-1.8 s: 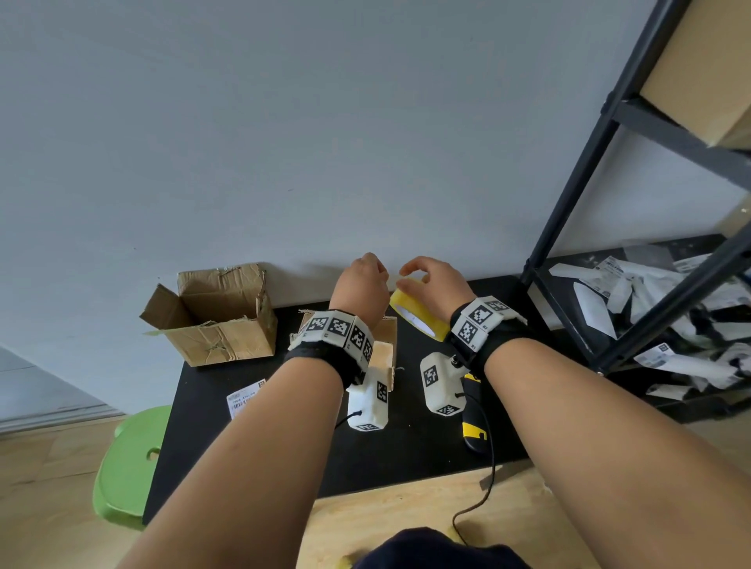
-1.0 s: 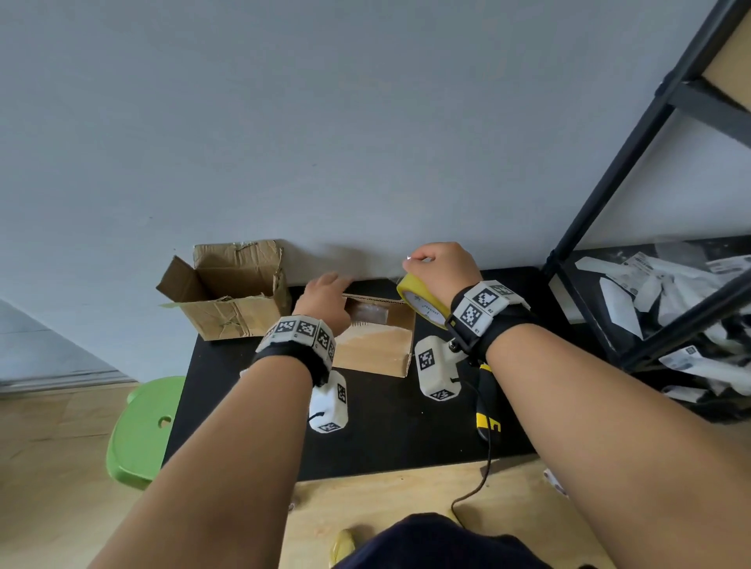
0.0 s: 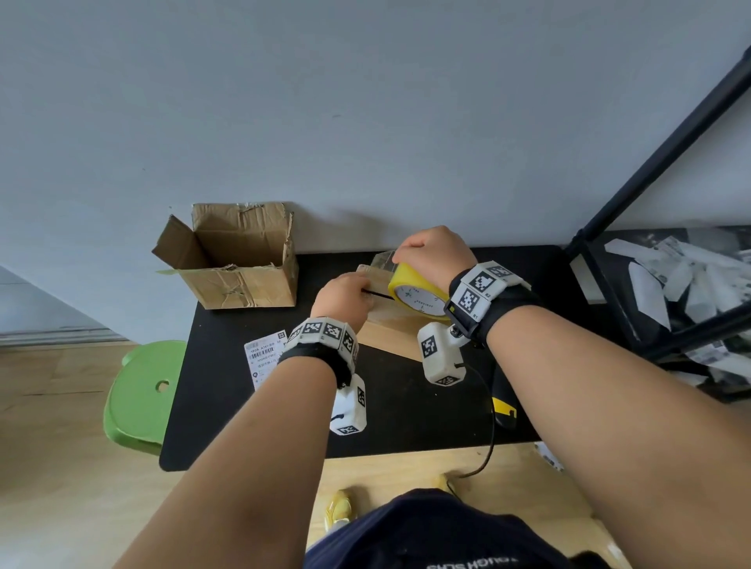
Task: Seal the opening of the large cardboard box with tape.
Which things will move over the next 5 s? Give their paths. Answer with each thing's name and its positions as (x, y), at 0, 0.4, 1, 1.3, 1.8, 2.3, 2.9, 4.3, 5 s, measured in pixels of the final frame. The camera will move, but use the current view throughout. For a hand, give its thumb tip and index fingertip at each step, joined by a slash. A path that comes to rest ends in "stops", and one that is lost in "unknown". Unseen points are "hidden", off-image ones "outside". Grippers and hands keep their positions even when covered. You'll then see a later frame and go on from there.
plain brown cardboard box: (390, 319) (382, 319) (379, 319) (379, 319) (379, 319) (379, 319) (380, 316) (405, 316) (413, 315)
yellow tape roll: (418, 293) (413, 298) (400, 294) (389, 286) (409, 298) (387, 289) (385, 285) (457, 309) (489, 336)
left hand: (365, 297)/(371, 287) (358, 283)/(369, 276) (353, 269)/(351, 280) (341, 265)/(342, 280) (338, 264)/(343, 280) (326, 279)/(327, 288) (343, 291)/(341, 299) (356, 312)/(354, 277) (355, 320)/(356, 276)
right hand: (396, 254)/(394, 263) (395, 262)/(393, 273) (376, 253)/(402, 271) (376, 247)/(396, 270) (383, 262)/(418, 279) (368, 256)/(392, 270) (370, 257)/(394, 262) (429, 281)/(456, 286) (468, 309)/(488, 316)

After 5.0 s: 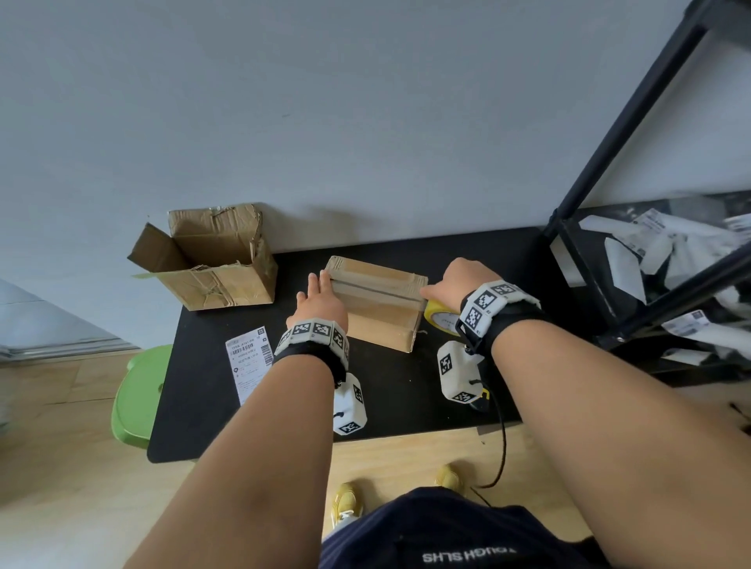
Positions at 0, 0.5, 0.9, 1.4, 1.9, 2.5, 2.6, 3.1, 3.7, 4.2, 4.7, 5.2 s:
yellow tape roll: (442, 318) (440, 321) (440, 321) (441, 321) (434, 303) (446, 295) (447, 293) (435, 296) (448, 290) stops
black and yellow utility knife: (482, 393) (482, 393) (482, 393) (482, 393) (482, 393) (482, 393) (482, 393) (482, 393) (482, 393) (477, 357) (495, 292) (445, 306)
left hand: (320, 312)/(322, 270) (326, 304)/(321, 267) (371, 301)/(362, 275) (390, 290)/(393, 279) (384, 291)/(376, 267) (394, 286)/(390, 262) (395, 287)/(389, 263) (397, 286)/(393, 264) (408, 304)/(422, 287) (412, 289)/(418, 278) (402, 295)/(410, 278) (401, 295)/(409, 277)
right hand: (427, 294)/(447, 300) (423, 296)/(446, 307) (420, 295)/(446, 309) (423, 298)/(446, 309) (418, 287)/(436, 296) (438, 284)/(446, 293) (439, 284)/(449, 290) (428, 284)/(432, 279) (488, 313)/(488, 304) (464, 367)/(490, 344) (491, 300)/(495, 295) (453, 318)/(445, 288)

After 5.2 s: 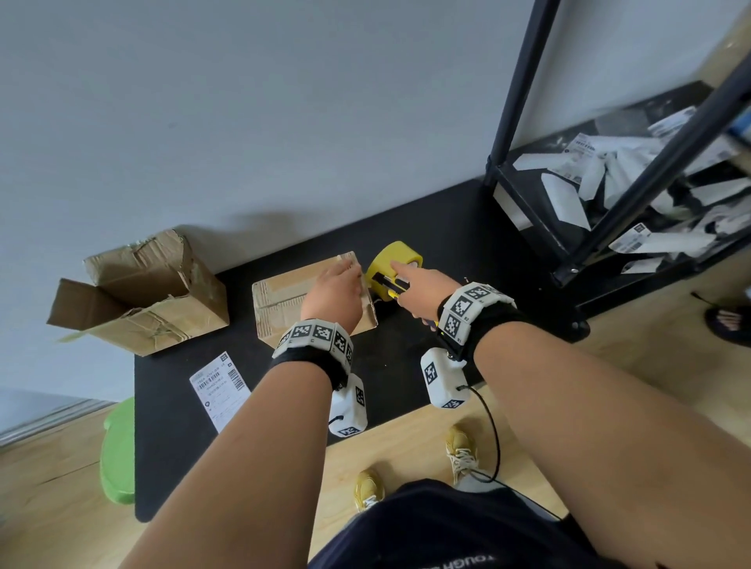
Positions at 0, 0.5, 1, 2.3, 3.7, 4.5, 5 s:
yellow tape roll: (394, 266) (394, 266) (394, 266) (397, 272) (415, 250) (411, 238) (386, 242)
black and yellow utility knife: (393, 285) (390, 287) (444, 262) (454, 317) stops
left hand: (353, 283)/(358, 263) (354, 282)/(358, 266) (352, 270)/(357, 262) (361, 269)/(358, 273) (354, 271)/(346, 260) (359, 244)/(354, 231) (359, 243)/(350, 234)
right hand: (407, 295)/(393, 266) (403, 290)/(398, 270) (447, 277)/(446, 276) (386, 264)/(392, 257) (407, 249)/(409, 246) (412, 225)/(408, 230) (396, 228)/(392, 232)

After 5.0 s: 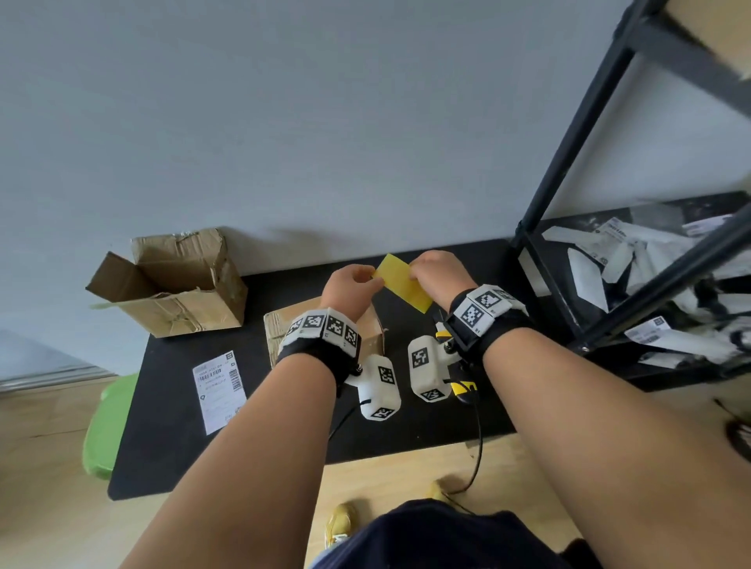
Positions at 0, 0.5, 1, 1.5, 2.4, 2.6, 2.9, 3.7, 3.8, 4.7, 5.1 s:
plain brown cardboard box: (317, 331) (317, 331) (317, 331) (317, 331) (324, 328) (323, 324) (336, 325) stops
yellow tape roll: (405, 283) (393, 287) (395, 296) (409, 302) (414, 315) (415, 312) (415, 310) (407, 304) (405, 302) (409, 297) (409, 309)
left hand: (380, 278)/(373, 267) (367, 275)/(369, 275) (360, 274)/(364, 277) (375, 269)/(378, 271) (356, 345)/(336, 283) (364, 330)/(325, 283) (380, 283)/(362, 281) (375, 267)/(376, 281) (373, 265)/(373, 278) (378, 269)/(378, 272) (378, 269)/(378, 273)
right hand: (417, 272)/(413, 274) (404, 272)/(395, 272) (402, 270)/(401, 277) (405, 278)/(412, 265) (414, 293)/(420, 286) (416, 287)/(423, 279) (414, 281)/(418, 274) (390, 289)/(408, 292) (390, 287)/(406, 288) (396, 283)/(408, 282) (393, 284)/(420, 296)

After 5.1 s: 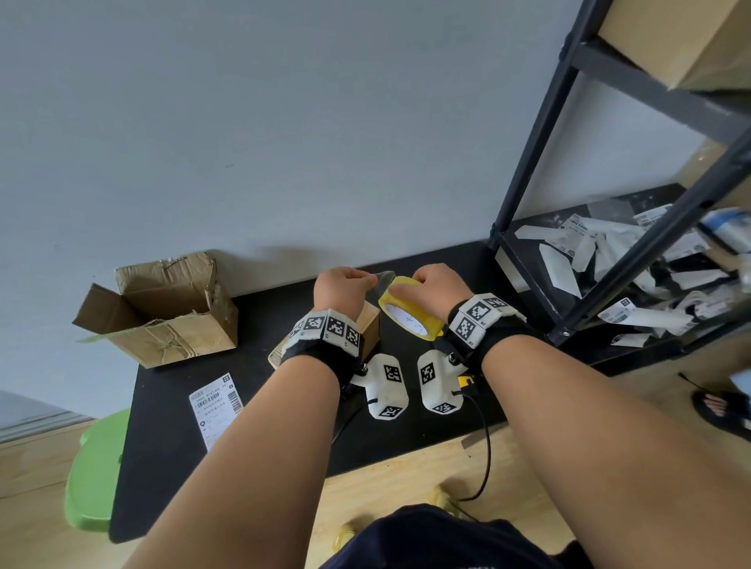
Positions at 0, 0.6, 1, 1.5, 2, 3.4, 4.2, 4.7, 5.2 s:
plain brown cardboard box: (346, 334) (346, 334) (346, 334) (346, 334) (334, 322) (333, 327) (341, 333) (347, 335) (353, 338)
yellow tape roll: (411, 309) (411, 325) (407, 325) (402, 324) (396, 326) (401, 326) (391, 317) (406, 315) (406, 315)
black and yellow utility knife: (465, 379) (465, 379) (465, 379) (465, 379) (465, 379) (465, 379) (465, 379) (465, 379) (462, 330)
left hand: (375, 275)/(375, 279) (344, 264)/(347, 270) (329, 267)/(331, 269) (328, 277)/(327, 279) (331, 281)/(325, 295) (362, 299)/(356, 297) (361, 302)/(352, 302) (379, 306)/(344, 296) (378, 309)/(345, 299)
right hand: (391, 288)/(418, 296) (397, 290)/(424, 305) (400, 301)/(414, 314) (388, 298)/(408, 309) (384, 305)/(404, 314) (394, 305)/(407, 318) (382, 306)/(396, 308) (464, 318)/(461, 312) (440, 367)/(458, 346)

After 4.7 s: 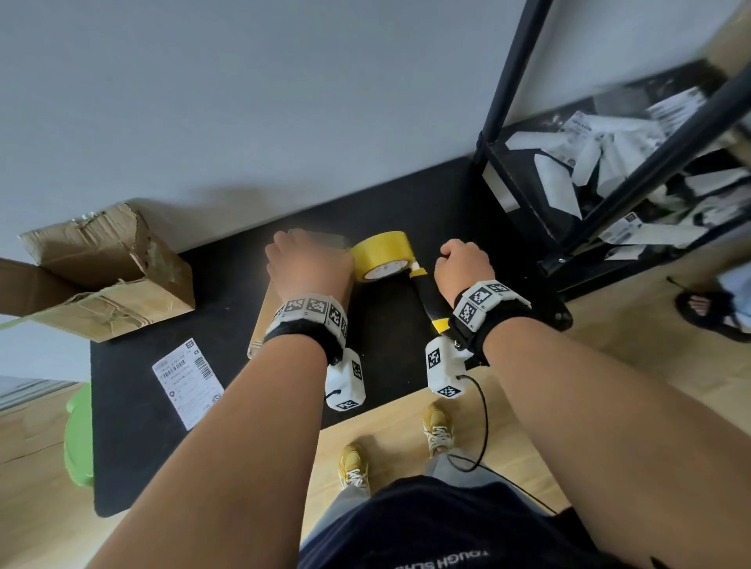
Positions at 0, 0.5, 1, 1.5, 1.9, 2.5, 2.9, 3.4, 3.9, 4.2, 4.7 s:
black and yellow utility knife: (429, 299) (427, 295) (432, 263) (393, 251) (376, 263) (378, 277) (414, 231) (430, 275) (429, 304) hidden hidden
left hand: (346, 253)/(305, 243) (346, 255)/(306, 247) (352, 255)/(304, 250) (331, 259)/(306, 246) (332, 259)/(306, 244) (334, 258)/(306, 245) (324, 262)/(306, 247) (344, 259)/(306, 247) (344, 259)/(308, 248) (349, 252)/(305, 243) (343, 259)/(306, 245)
right hand: (447, 257)/(444, 248) (422, 311)/(442, 286) (455, 270)/(453, 271) (396, 259)/(392, 256) (393, 270)/(377, 239) (390, 277)/(380, 265) (424, 242)/(417, 232) (436, 293)/(441, 263) (427, 263)/(430, 243) (376, 243)/(375, 222) (394, 255)/(396, 255)

